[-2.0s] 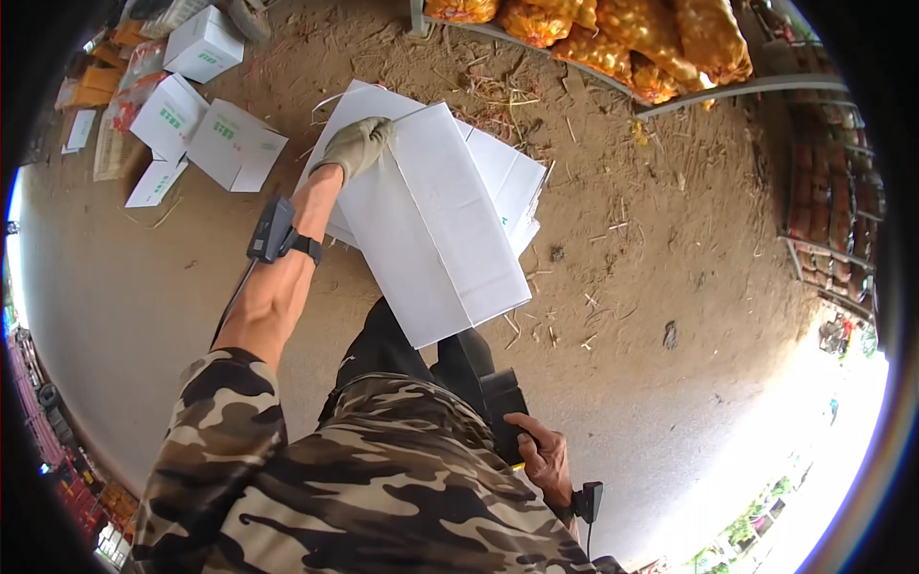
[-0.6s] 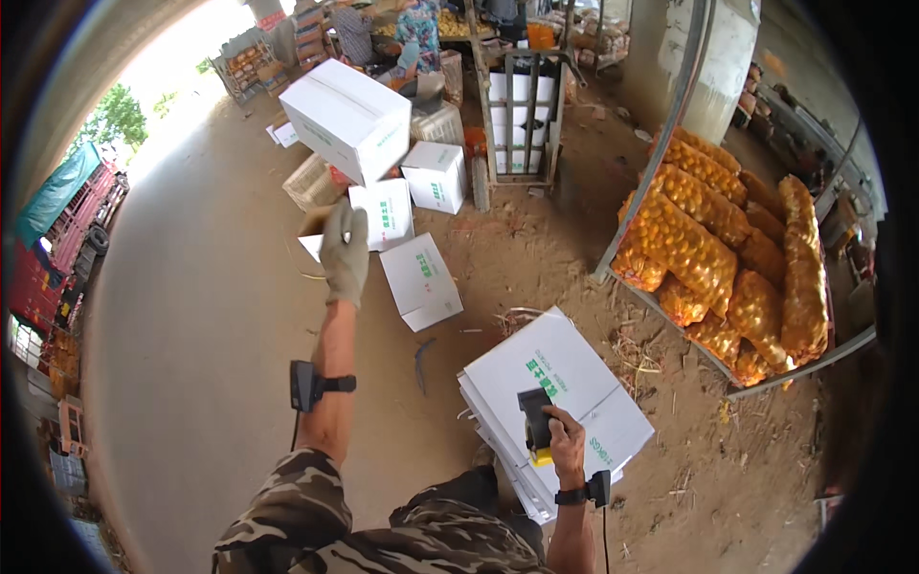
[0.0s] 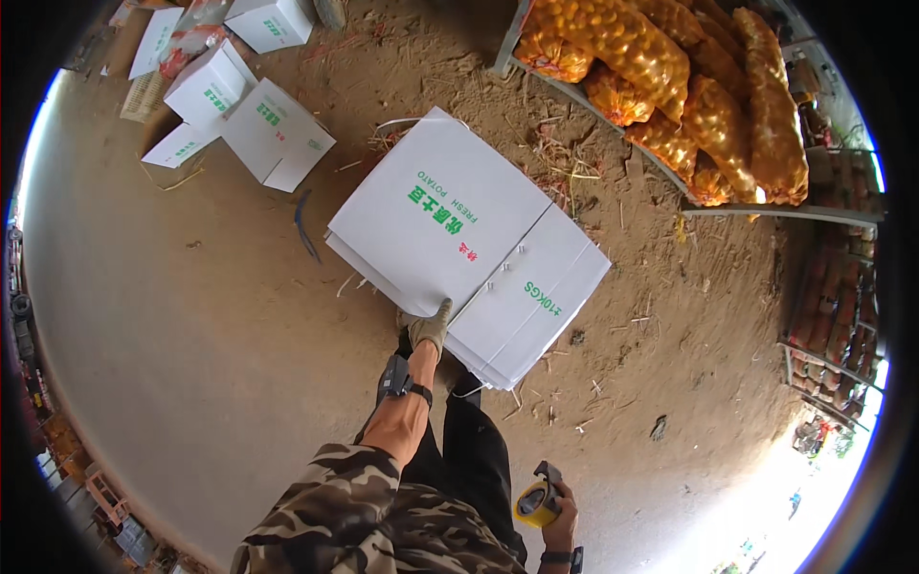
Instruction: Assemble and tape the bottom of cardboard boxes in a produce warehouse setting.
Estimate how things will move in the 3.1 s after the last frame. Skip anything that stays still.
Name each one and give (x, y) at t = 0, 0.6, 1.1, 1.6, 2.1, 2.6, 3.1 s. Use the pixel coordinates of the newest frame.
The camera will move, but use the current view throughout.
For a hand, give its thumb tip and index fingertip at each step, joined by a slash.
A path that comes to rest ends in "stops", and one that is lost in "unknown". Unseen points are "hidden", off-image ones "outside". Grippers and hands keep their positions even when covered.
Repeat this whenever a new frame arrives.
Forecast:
black and yellow tape dispenser: (540, 497) (580, 431) (579, 359) (542, 350) (584, 345) (604, 258) (607, 274)
white cardboard potato box: (467, 244) (518, 318) (511, 321) (478, 323) (504, 354) (514, 366) (505, 327)
left hand: (445, 303)/(411, 304) (426, 344)/(434, 330) (529, 319)/(503, 290) (549, 286)/(497, 231) (476, 310)/(461, 242) (453, 407)/(420, 359) (494, 375)/(466, 351)
right hand: (554, 495)/(551, 481) (606, 420)/(594, 404) (581, 375)/(564, 359) (510, 389)/(513, 354) (559, 390)/(559, 355) (579, 271)/(575, 254) (576, 291)/(572, 278)

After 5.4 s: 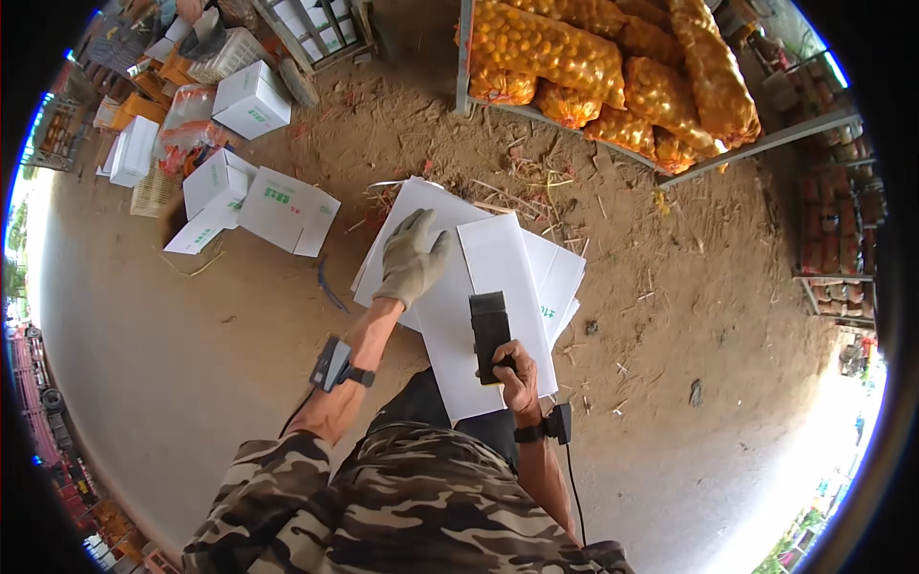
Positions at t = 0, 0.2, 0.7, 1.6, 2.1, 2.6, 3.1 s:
black and yellow tape dispenser: (491, 337) (489, 347) (492, 345) (480, 314) (520, 455) (500, 433) (301, 323)
white cardboard potato box: (485, 319) (480, 316) (478, 310) (470, 315) (466, 314) (476, 311) (168, 185)
left hand: (460, 242)/(442, 223) (470, 276)/(467, 305) (485, 306)/(485, 320) (449, 208)/(442, 211) (468, 223)/(457, 219) (469, 229)/(456, 229) (58, 244)/(45, 256)
right hand: (500, 370)/(499, 363) (499, 382)/(502, 378) (502, 382)/(505, 380) (489, 339)/(489, 333) (533, 478)/(520, 468) (518, 410)/(503, 410) (322, 313)/(299, 299)

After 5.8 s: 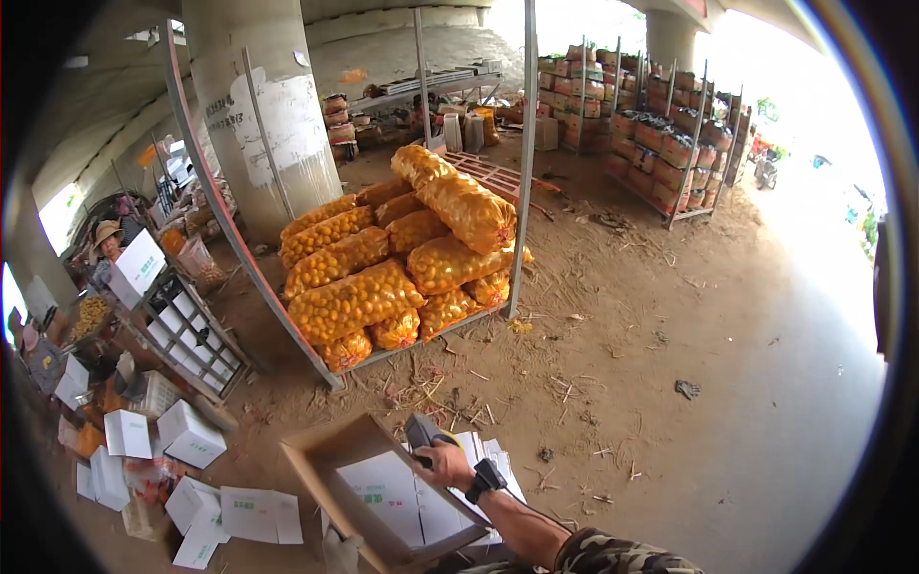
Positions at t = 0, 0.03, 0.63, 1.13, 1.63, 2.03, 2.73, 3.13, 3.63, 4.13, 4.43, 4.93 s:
black and yellow tape dispenser: (427, 436) (427, 431) (432, 437) (425, 445) (424, 444) (430, 446) (411, 458) (408, 467) (404, 502) (413, 522) stops
white cardboard potato box: (381, 495) (384, 491) (394, 493) (389, 497) (393, 497) (402, 502) (380, 507) (397, 505) (406, 509) (402, 510) (404, 512) (411, 505)
left hand: (361, 539)/(353, 526) (367, 544)/(358, 534) (458, 552)/(451, 549) (439, 540)/(431, 528) (341, 439)/(322, 432) (361, 465)/(352, 461) (295, 471)/(287, 463) (366, 458)/(349, 457) (373, 467)/(353, 469) (358, 480)/(358, 484) (383, 494)/(399, 516) (393, 505)/(406, 508)
right hand: (415, 472)/(416, 462) (414, 464)/(415, 455) (412, 462)/(416, 456) (408, 473)/(413, 464) (409, 472)/(414, 464) (422, 470)/(422, 464) (400, 489)/(398, 481) (398, 492)/(393, 485) (424, 512)/(412, 489) (428, 533)/(422, 504) stops

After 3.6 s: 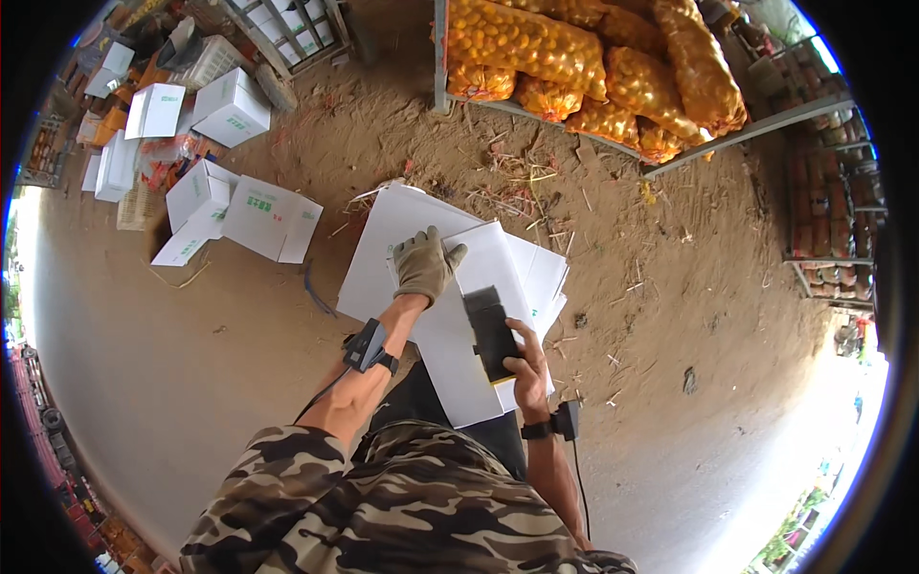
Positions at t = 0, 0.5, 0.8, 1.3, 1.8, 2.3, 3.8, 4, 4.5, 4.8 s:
black and yellow tape dispenser: (491, 334) (481, 359) (486, 362) (477, 351) (463, 343) (478, 339) (504, 432) (508, 430) (290, 304) (458, 373)
white cardboard potato box: (474, 327) (454, 348) (449, 354) (483, 339) (487, 340) (456, 321) (477, 333) (480, 341) (184, 194) (148, 175)
left hand: (463, 250)/(433, 235) (452, 273)/(441, 271) (468, 304)/(464, 336) (459, 312)/(470, 323) (450, 294)/(451, 307) (427, 204)/(419, 213) (456, 240)/(446, 234) (461, 243)/(450, 242) (68, 242)/(61, 240) (260, 278)/(249, 276)
right hand: (511, 365)/(509, 322) (493, 388)/(502, 339) (495, 391)/(504, 344) (487, 379)/(496, 338) (476, 367)/(483, 331) (489, 360)/(497, 328) (520, 432)/(514, 419) (521, 413)/(512, 410) (303, 314)/(290, 298) (448, 362)/(441, 354)

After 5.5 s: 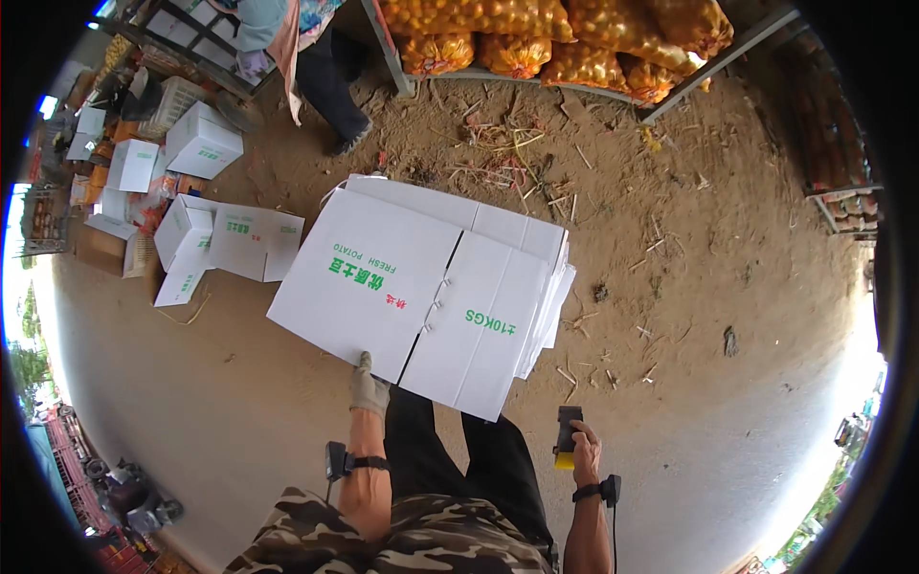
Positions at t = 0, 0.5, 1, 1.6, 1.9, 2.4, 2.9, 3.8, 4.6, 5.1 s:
black and yellow tape dispenser: (569, 436) (587, 301) (476, 344) (484, 328) (570, 233) (551, 247) (566, 260) (505, 257) (501, 266) (470, 309)
white cardboard potato box: (414, 298) (447, 283) (416, 324) (375, 358) (439, 331) (429, 324) (443, 298) (373, 309) (434, 300) (458, 302)
left hand: (367, 347)/(370, 342) (387, 317)/(387, 310) (444, 277)/(411, 253) (359, 327)/(368, 299) (373, 366)/(371, 343) (462, 438)/(439, 405) (460, 338)/(450, 295) (324, 207)/(320, 179) (444, 211)/(425, 175) (444, 225)/(418, 206)
right hand: (577, 436)/(570, 426) (608, 339)/(594, 322) (455, 384)/(461, 355) (470, 379)/(478, 340) (524, 264)/(539, 238) (513, 268)/(529, 247) (525, 283)/(541, 261) (451, 293)/(469, 268) (473, 312)/(467, 295) (496, 342)/(484, 321)

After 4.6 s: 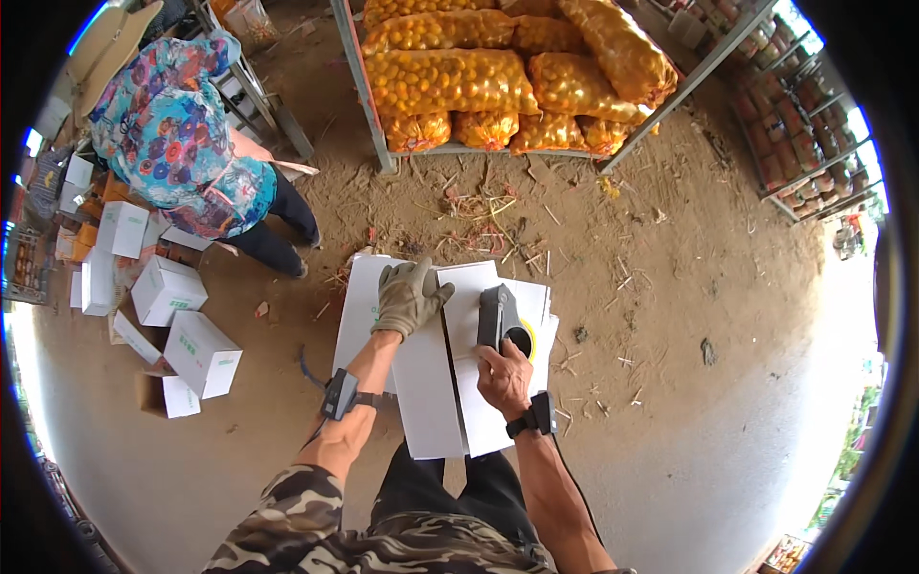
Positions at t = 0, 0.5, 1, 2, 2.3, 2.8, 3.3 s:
black and yellow tape dispenser: (501, 324) (486, 361) (491, 395) (477, 367) (471, 370) (526, 437) (578, 496)
white cardboard potato box: (457, 359) (477, 358) (464, 367) (475, 366) (463, 382) (429, 333) (488, 367)
left hand: (448, 287)/(427, 258) (448, 298)/(423, 284) (447, 346)/(448, 347) (416, 281)/(408, 284) (419, 303)/(407, 298) (402, 328)/(393, 337) (450, 293)/(433, 302)
right hand: (484, 364)/(477, 352) (511, 382)/(497, 368) (514, 421)/(505, 369) (495, 379)/(493, 345) (488, 380)/(484, 347) (513, 349)/(507, 325) (596, 506)/(582, 496)

